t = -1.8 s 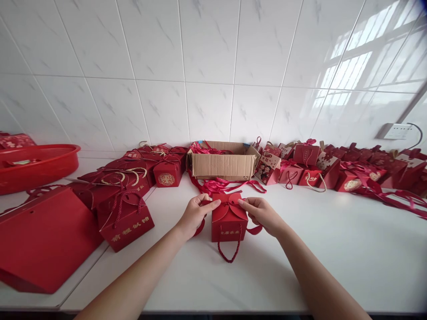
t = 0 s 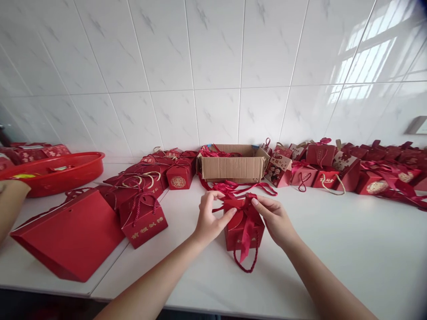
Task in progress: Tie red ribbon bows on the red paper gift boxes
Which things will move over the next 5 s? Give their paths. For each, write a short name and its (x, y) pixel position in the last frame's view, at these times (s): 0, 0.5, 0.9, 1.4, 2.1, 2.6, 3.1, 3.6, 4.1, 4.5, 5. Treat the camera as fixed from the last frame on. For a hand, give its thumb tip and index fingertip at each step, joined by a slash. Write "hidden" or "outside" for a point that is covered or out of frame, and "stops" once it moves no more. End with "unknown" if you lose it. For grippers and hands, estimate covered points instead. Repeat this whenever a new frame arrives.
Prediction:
small red gift box with ribbon and cord handle: (244, 228) (247, 230) (249, 230) (248, 229) (252, 231) (250, 233) (249, 232) (245, 233) stops
left hand: (234, 208)/(226, 200) (252, 197)/(251, 195) (247, 191)/(245, 192) (239, 193)/(235, 194) (231, 198)/(223, 210) (253, 183)/(249, 182) (243, 195)/(240, 198) (246, 205)/(240, 197) (247, 205)/(241, 203) (248, 208)/(245, 205) (241, 205)/(243, 207)
right hand: (253, 202)/(245, 200) (252, 202)/(244, 200) (252, 202)/(249, 207) (251, 202)/(247, 202) (253, 202)/(251, 207) (249, 207)/(244, 214) (250, 201)/(248, 212) (249, 204)/(250, 203) (249, 209)/(242, 203) (250, 209)/(245, 208) (248, 207)/(247, 211)

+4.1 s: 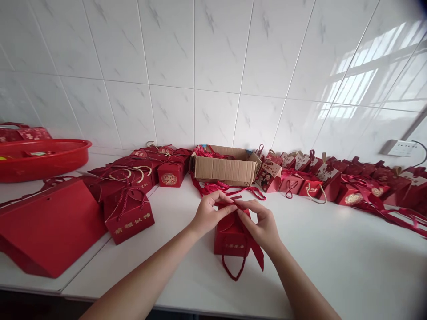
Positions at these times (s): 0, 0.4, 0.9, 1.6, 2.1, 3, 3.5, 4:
right hand: (239, 211)/(233, 204) (239, 211)/(235, 209) (238, 208)/(236, 212) (239, 206)/(233, 209) (242, 210)/(240, 206) (251, 207)/(250, 198) (242, 211)/(238, 199) (246, 209)/(231, 206)

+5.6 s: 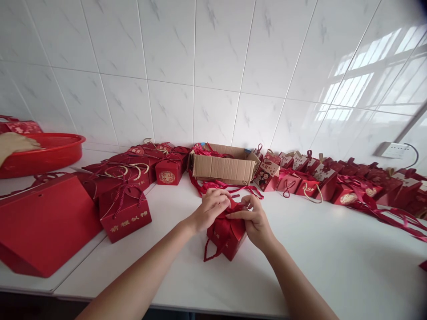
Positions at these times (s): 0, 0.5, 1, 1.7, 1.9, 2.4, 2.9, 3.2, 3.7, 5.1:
small red gift box with ribbon and cord handle: (227, 235) (227, 235) (227, 237) (225, 240) (225, 241) (226, 239) (226, 238) (225, 236) (225, 235) (210, 245)
left hand: (228, 200)/(230, 213) (222, 215)/(225, 211) (222, 217)/(224, 210) (223, 219)/(222, 216) (229, 214)/(224, 217) (233, 208)/(218, 209) (234, 207)/(218, 207) (236, 206)/(215, 207) (233, 212)/(214, 208) (212, 192)/(206, 198)
right hand: (245, 212)/(226, 216) (244, 212)/(225, 218) (244, 213)/(225, 219) (240, 215)/(224, 224) (240, 214)/(223, 224) (243, 212)/(226, 219) (239, 208)/(236, 208) (240, 206)/(235, 208) (240, 204)/(238, 207) (225, 271)/(209, 214)

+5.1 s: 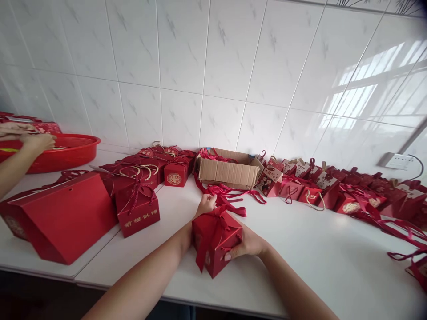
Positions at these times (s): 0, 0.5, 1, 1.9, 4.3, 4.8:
small red gift box with ribbon and cord handle: (217, 242) (289, 196) (316, 206) stops
plain red triangular gift box: (67, 216) (67, 216) (67, 216) (67, 216) (67, 216) (102, 219)
left hand: (217, 194)/(212, 200) (206, 190)/(211, 195) unknown
right hand: (230, 267)/(216, 214) (275, 198)/(299, 205) (276, 204)/(297, 204) (247, 206)/(262, 196) (248, 217)/(260, 201) (256, 214)/(262, 201)

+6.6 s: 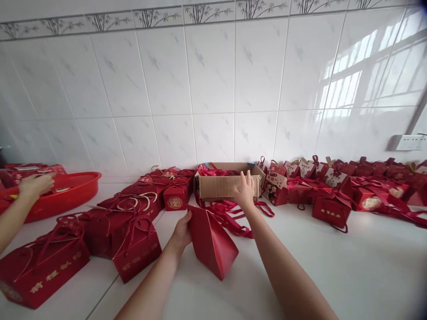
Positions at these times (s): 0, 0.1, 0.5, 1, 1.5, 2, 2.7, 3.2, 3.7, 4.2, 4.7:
plain red triangular gift box: (212, 241) (208, 240) (206, 240) (205, 244) (206, 244) (206, 245) (206, 245) (206, 245) (207, 247) (208, 248) (216, 229)
white illustrated wedding card: hidden hidden hidden (238, 183) (238, 183) (238, 189) (237, 190) (246, 189) (273, 206) (298, 180) (323, 180)
left hand: (196, 210)/(201, 213) (194, 207)/(202, 213) (196, 207)/(202, 199) (196, 210)/(202, 200) (196, 211)/(202, 200) (196, 211)/(201, 204) (195, 211)/(202, 204) (196, 211)/(198, 212) (197, 212)/(201, 214) (196, 211)/(200, 213) (200, 205)/(199, 204)
right hand: (238, 188)/(242, 174) (236, 191)/(238, 176) (237, 189)/(239, 174) (237, 196)/(236, 192) (238, 200)/(238, 202) (237, 202)/(245, 190) (237, 195)/(247, 184) (251, 186)/(256, 197) (276, 194)/(270, 196) (327, 185)/(304, 167) (336, 177)/(326, 160)

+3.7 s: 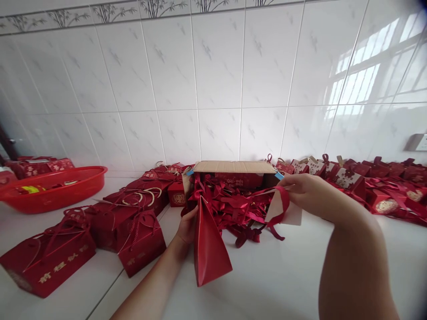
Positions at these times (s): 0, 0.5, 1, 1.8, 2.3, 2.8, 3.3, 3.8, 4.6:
plain red triangular gift box: (211, 245) (211, 246) (220, 227) (250, 240) (237, 241) (232, 252) (236, 252) stops
white illustrated wedding card: (284, 206) (315, 179) (345, 180) (334, 175) (261, 193) (246, 235) (236, 232) (239, 233) (240, 234)
left hand: (201, 209)/(205, 212) (200, 208)/(204, 210) (204, 202)/(203, 201) (239, 218)/(235, 212) (230, 213)/(224, 213) (222, 209)/(226, 210) (233, 217)/(227, 210) (236, 218)/(228, 212) (237, 220)/(229, 212)
right hand: (285, 193)/(278, 196) (347, 186)/(320, 166) (360, 177)/(348, 158) (372, 186)/(334, 161) (279, 180)/(260, 178) (264, 237)/(254, 227) (240, 216)/(234, 213) (245, 217)/(240, 217) (246, 218)/(242, 218)

